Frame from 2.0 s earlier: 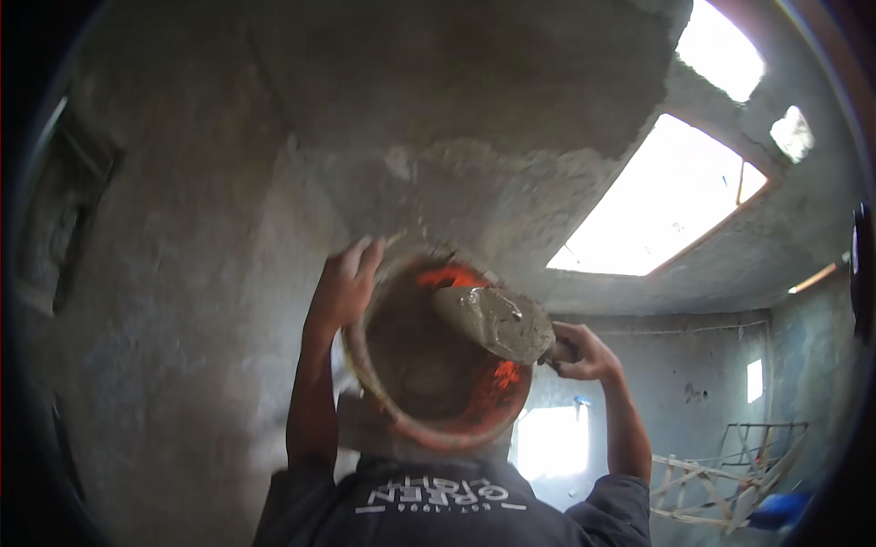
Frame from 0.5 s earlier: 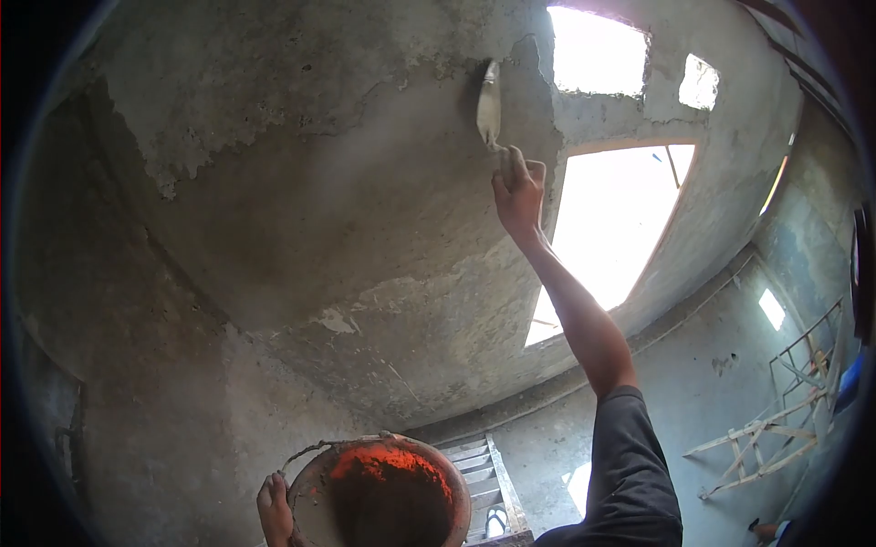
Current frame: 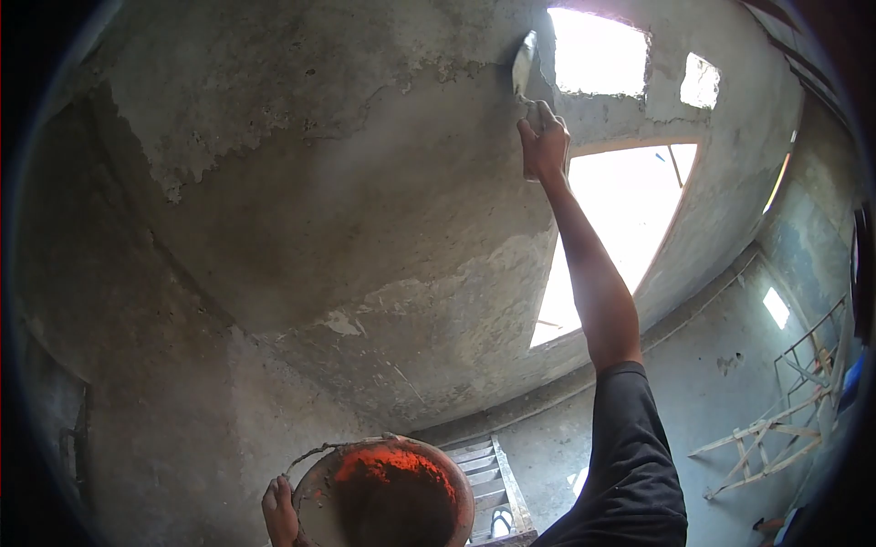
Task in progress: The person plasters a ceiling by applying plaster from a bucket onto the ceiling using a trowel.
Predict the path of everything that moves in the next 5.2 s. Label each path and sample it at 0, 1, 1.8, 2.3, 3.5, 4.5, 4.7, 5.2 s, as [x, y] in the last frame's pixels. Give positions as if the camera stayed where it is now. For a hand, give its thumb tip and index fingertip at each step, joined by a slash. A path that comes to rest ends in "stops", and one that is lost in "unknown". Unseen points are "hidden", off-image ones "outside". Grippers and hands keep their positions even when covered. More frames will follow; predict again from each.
metal plastering trowel: [526, 85] [521, 100] [518, 102] [512, 136] [467, 105] [508, 86] [463, 109] [509, 103]
right hand: [522, 122]/[541, 102] [515, 150]/[531, 124] [511, 149]/[527, 126] [508, 182]/[523, 160] [476, 154]/[487, 138] [498, 124]/[516, 110] [464, 153]/[483, 134] [500, 136]/[515, 126]

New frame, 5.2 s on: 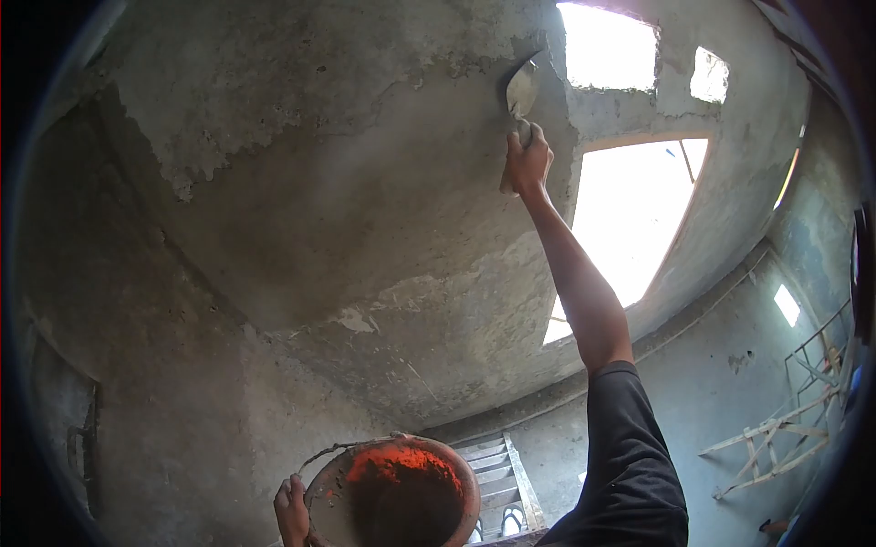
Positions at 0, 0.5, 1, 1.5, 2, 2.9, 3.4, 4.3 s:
metal plastering trowel: [521, 98] [499, 88] [473, 138] [427, 108] [512, 112] [469, 107] [509, 80] [450, 181]
right hand: [513, 131]/[529, 121] [493, 133]/[507, 116] [480, 186]/[495, 164] [447, 157]/[458, 136] [499, 140]/[511, 136] [468, 156]/[482, 135] [499, 118]/[514, 108] [468, 232]/[479, 213]

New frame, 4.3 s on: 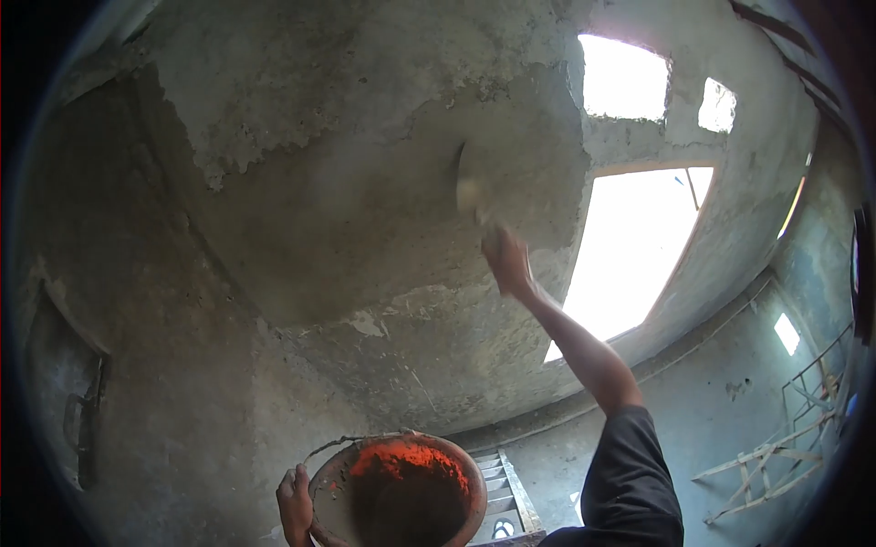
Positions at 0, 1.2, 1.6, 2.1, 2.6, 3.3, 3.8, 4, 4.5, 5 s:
orange plaster bucket: [398, 499] [451, 522] [445, 506] [420, 510] [378, 543] outside outside outside outside outside
metal plastering trowel: [472, 196] [516, 475] [515, 470] [501, 470] [465, 494] [382, 517] [310, 534] [309, 543] outside [395, 504]
left hand: [298, 467]/[305, 481] [428, 450]/[421, 458] [426, 446]/[422, 455] [365, 448]/[372, 464] [261, 511]/[286, 523] [247, 530]/[265, 543] [249, 515]/[269, 527] [251, 513]/[271, 523] [248, 514]/[269, 526] [253, 506]/[273, 514]
right hand: [486, 244]/[497, 227] [569, 453]/[557, 444] [569, 460]/[555, 446] [561, 468]/[547, 449] [529, 486]/[509, 471] [421, 499]/[421, 491] [329, 512]/[326, 501] [323, 521]/[320, 513] [372, 515]/[361, 513] [430, 482]/[417, 477]

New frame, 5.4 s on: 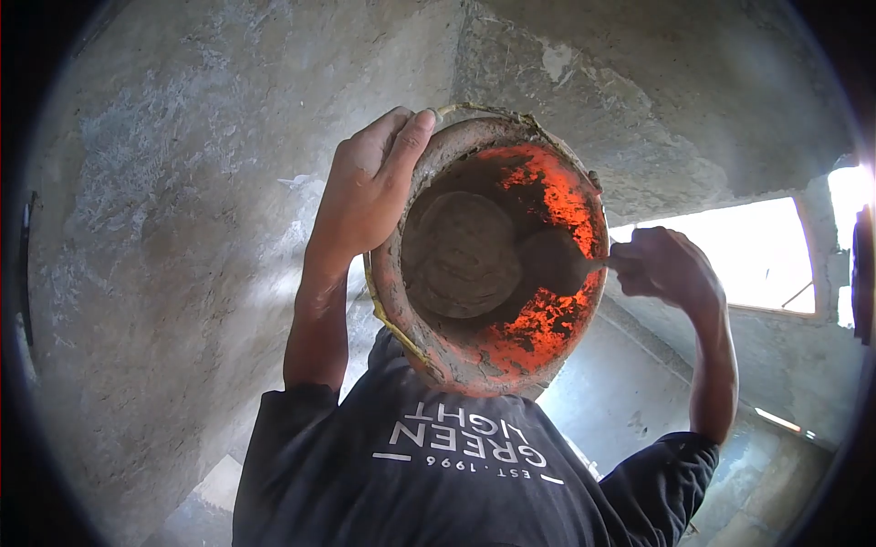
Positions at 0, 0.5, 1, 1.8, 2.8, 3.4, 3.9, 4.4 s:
orange plaster bucket: [487, 254] [495, 258] [504, 261] [453, 231] hidden hidden hidden hidden
metal plastering trowel: [564, 261] [529, 292] [528, 285] [802, 167] [829, 147] [815, 133] [762, 64] [803, 91]
left hand: [424, 115]/[415, 152] [449, 114]/[438, 151] [447, 113]/[435, 146] [356, 112]/[351, 115] unknown
right hand: [625, 267]/[633, 260] [591, 319]/[581, 296] [598, 323]/[595, 295] [768, 193]/[777, 187] [803, 154]/[816, 163] [788, 145]/[800, 149] [753, 107]/[769, 106] [776, 105]/[794, 113]

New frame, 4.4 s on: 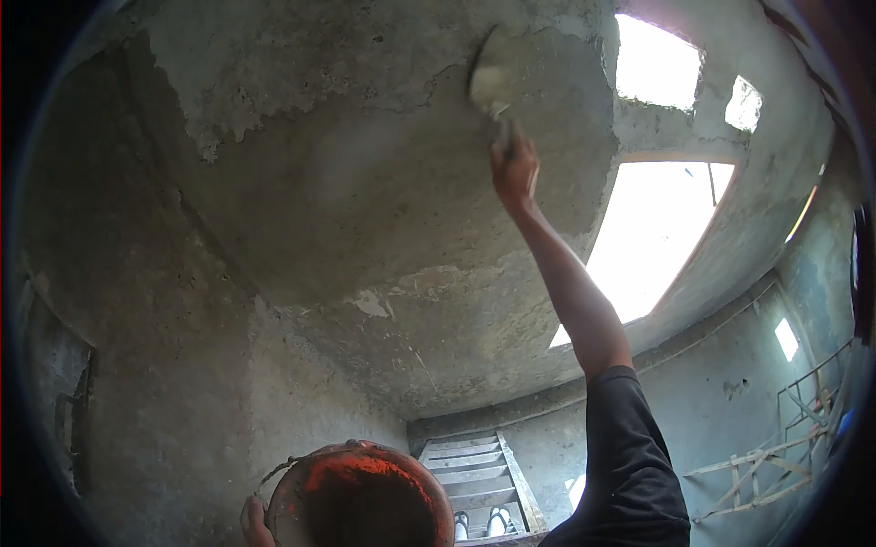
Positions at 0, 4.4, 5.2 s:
metal plastering trowel: [493, 89] [546, 72] [533, 100]
right hand: [494, 147]/[512, 122] [535, 115]/[547, 113] [522, 146]/[536, 139]

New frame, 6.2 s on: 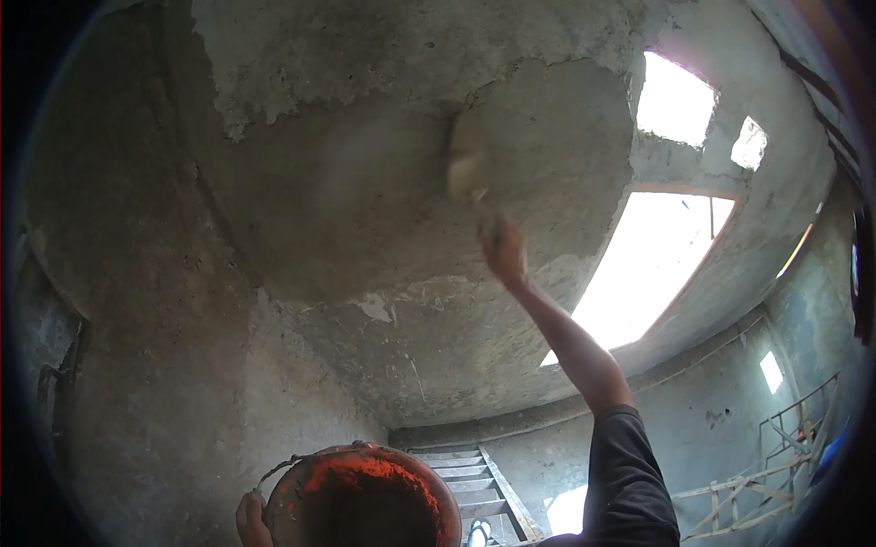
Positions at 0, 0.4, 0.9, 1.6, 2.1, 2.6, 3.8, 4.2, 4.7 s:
orange plaster bucket: [363, 517] [365, 521] [376, 531] outside outside outside [365, 530] stops
metal plastering trowel: [468, 172] [479, 155] [436, 358] [458, 510] [464, 533] [469, 519] [497, 106] [459, 158] [441, 147]
left hand: [253, 498]/[254, 492] [251, 501]/[256, 498] [259, 502]/[264, 498] [304, 500]/[312, 510] [330, 495]/[333, 503] [304, 501]/[309, 503] [241, 508]/[251, 511] stops
right hand: [481, 227]/[495, 211] [481, 204]/[494, 190] [499, 392]/[494, 368] [512, 501]/[490, 490] [512, 519]/[501, 509] [537, 514]/[517, 497] [504, 168]/[523, 142] [489, 211]/[495, 181] [478, 196]/[481, 167]

